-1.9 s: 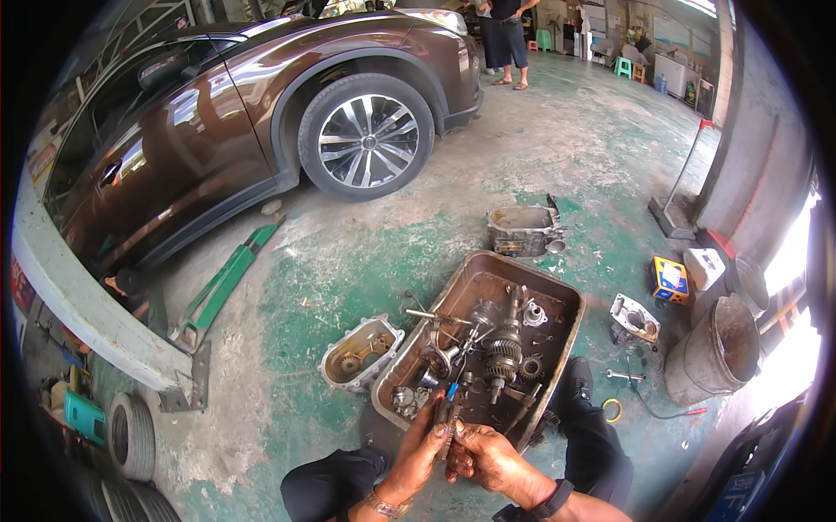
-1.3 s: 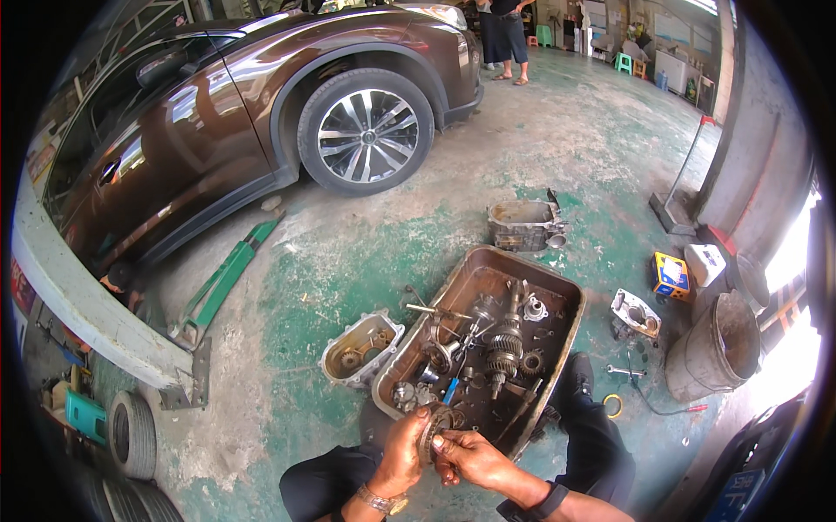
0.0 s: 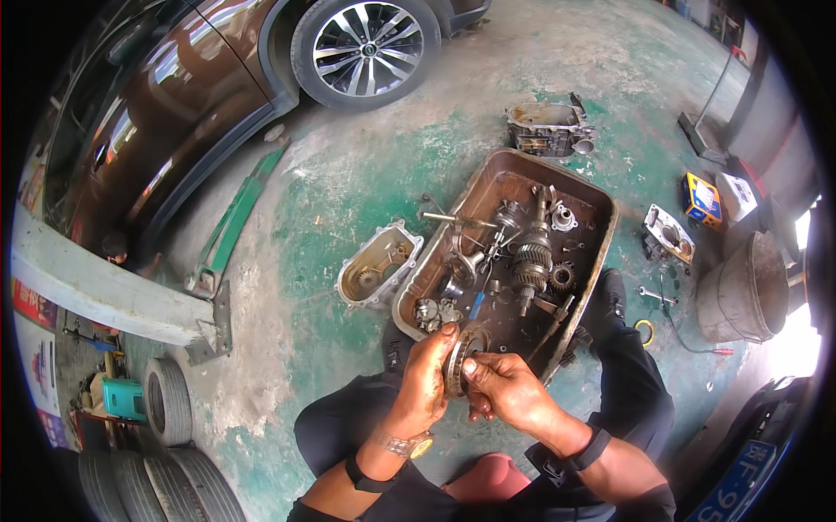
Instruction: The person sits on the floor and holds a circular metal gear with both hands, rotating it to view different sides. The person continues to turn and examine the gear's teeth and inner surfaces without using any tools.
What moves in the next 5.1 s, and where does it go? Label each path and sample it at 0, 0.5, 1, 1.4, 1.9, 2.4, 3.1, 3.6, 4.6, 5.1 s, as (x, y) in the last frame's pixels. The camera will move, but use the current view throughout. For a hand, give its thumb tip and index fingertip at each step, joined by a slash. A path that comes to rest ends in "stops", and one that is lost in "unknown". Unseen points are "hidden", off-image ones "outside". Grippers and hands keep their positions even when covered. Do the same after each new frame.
round metal synchronizer gear: (465, 360) (461, 365) (462, 363) (465, 365) (493, 338) (475, 350) (463, 357) (460, 357) (461, 360) (453, 363)
left hand: (438, 332)/(473, 330) (436, 333)/(475, 332) (439, 336)/(476, 337) (443, 337)/(481, 335) (504, 360)/(482, 307) (454, 330)/(486, 329) (437, 324)/(472, 325) (433, 322)/(469, 327) (428, 327)/(485, 345) (421, 326)/(463, 334)
right hand: (465, 363)/(463, 394) (460, 377)/(461, 401) (451, 389)/(448, 395) (458, 390)/(461, 401) (517, 342)/(501, 357) (470, 367)/(468, 381) (452, 379)/(461, 398) (452, 374)/(457, 396) (463, 361)/(458, 386) (445, 377)/(455, 396)

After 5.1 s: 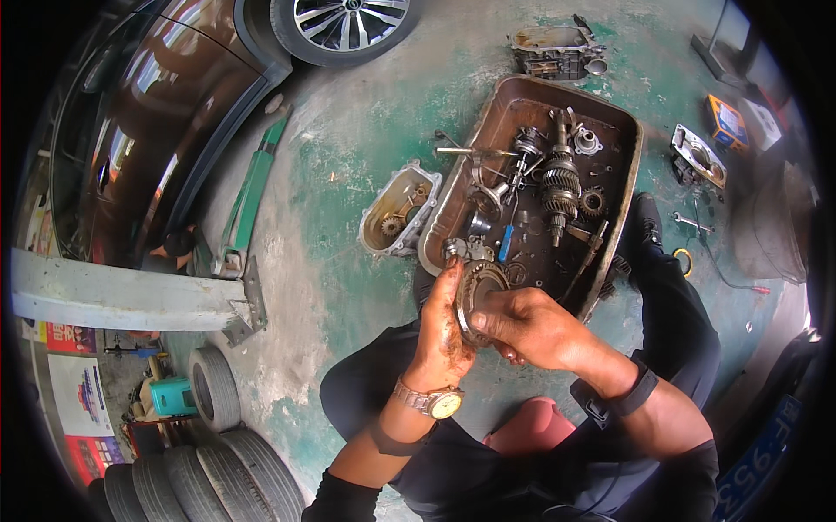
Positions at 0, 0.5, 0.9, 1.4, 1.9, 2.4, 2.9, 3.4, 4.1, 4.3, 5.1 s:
round metal synchronizer gear: (482, 301) (483, 300) (481, 299) (470, 298) (454, 290) (449, 304) (445, 320) (449, 305) (454, 301) (455, 302) (460, 296)
left hand: (443, 264)/(490, 268) (444, 262)/(487, 256) (441, 264)/(480, 259) (428, 262)/(467, 253) (397, 262)/(460, 251) (363, 271)/(458, 243) (344, 296)/(469, 260) (360, 271)/(463, 248) (378, 265)/(469, 248) (374, 264)/(466, 252) (399, 264)/(464, 254)
right hand: (473, 318)/(487, 339) (478, 327)/(488, 337) (477, 336)/(486, 325) (481, 335)/(487, 318) (505, 281)/(502, 261) (504, 294)/(511, 246) (498, 316)/(504, 268) (500, 296)/(504, 266) (505, 289)/(504, 263) stops

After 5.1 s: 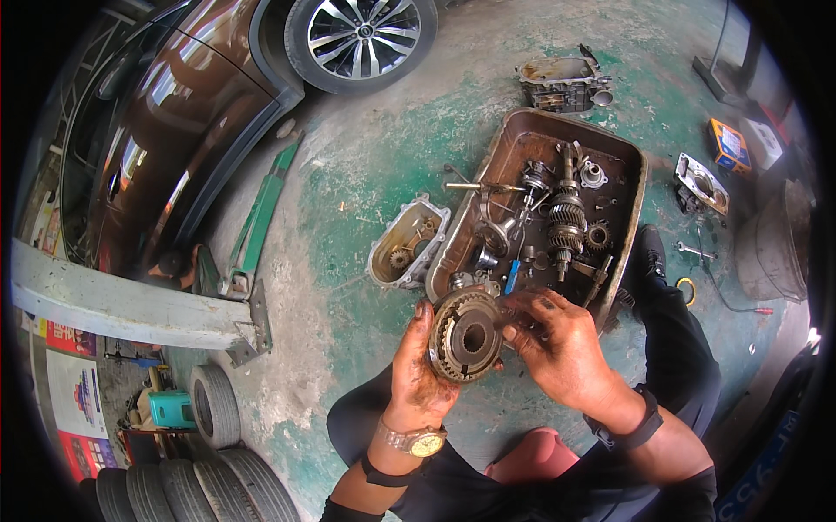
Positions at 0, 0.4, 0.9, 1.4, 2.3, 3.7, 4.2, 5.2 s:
round metal synchronizer gear: (468, 335) (477, 338) (485, 339) (484, 341) (491, 338) (487, 336) (497, 359) (503, 342)
left hand: (410, 304)/(472, 294) (436, 302)/(476, 306) (465, 309)/(494, 305) (455, 307)/(499, 310) (469, 305)/(511, 310) (428, 306)/(487, 290) (465, 323)/(508, 323) (481, 329)/(487, 330)
right hand: (511, 329)/(511, 305) (485, 364)/(486, 338) (478, 367)/(489, 325) (486, 349)/(491, 326) (498, 335)/(506, 322) (515, 337)/(533, 297) (481, 381)/(503, 320) (526, 297)/(512, 309)

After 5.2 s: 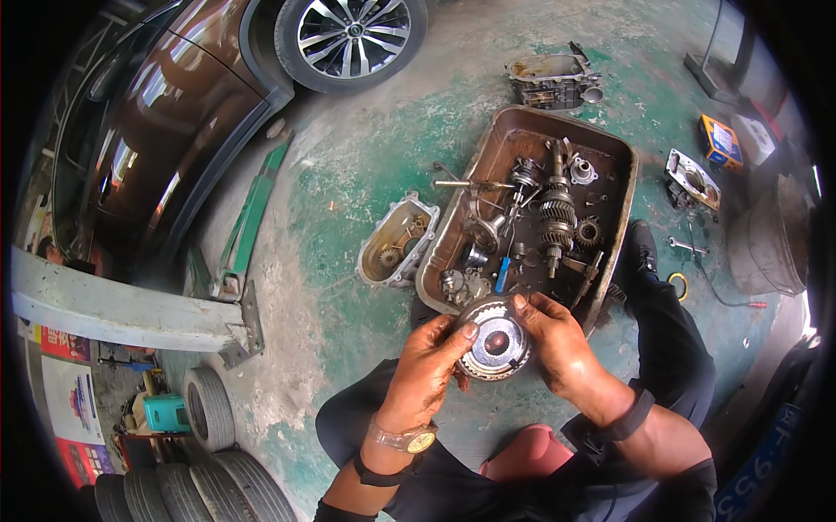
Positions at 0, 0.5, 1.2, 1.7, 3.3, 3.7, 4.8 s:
left hand: (471, 326)/(477, 327) (467, 329)/(473, 326) (473, 334)/(472, 328) (479, 339)/(477, 324) (482, 356)/(472, 329) (480, 352)/(471, 329) (488, 354)/(484, 338)
right hand: (516, 293)/(502, 306) (515, 297)/(503, 309) (498, 322)/(493, 309) (498, 324)/(494, 309) (510, 330)/(492, 302) (509, 331)/(493, 303) (494, 349)/(497, 309)

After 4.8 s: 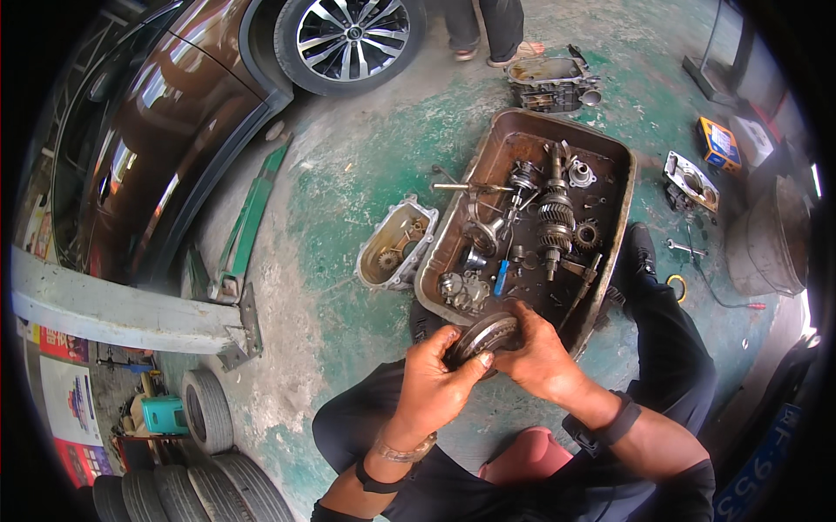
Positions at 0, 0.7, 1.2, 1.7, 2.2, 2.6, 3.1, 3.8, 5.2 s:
right hand: (493, 352)/(496, 312) (494, 353)/(498, 314) (500, 357)/(496, 313) (500, 353)/(494, 311) (495, 354)/(496, 321) (496, 354)/(499, 325) (496, 356)/(498, 323) (494, 354)/(500, 331) (489, 355)/(500, 330)

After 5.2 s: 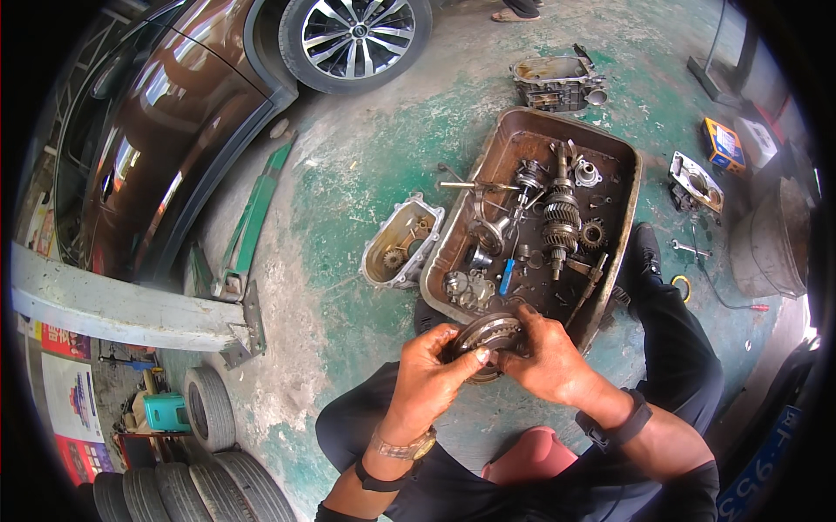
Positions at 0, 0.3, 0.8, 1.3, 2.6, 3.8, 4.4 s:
left hand: (485, 350)/(481, 339) (480, 342)/(480, 337) (479, 335)/(479, 338) (478, 338)/(479, 338) (478, 340)/(482, 341) (483, 328)/(487, 331) (487, 334)/(494, 324)

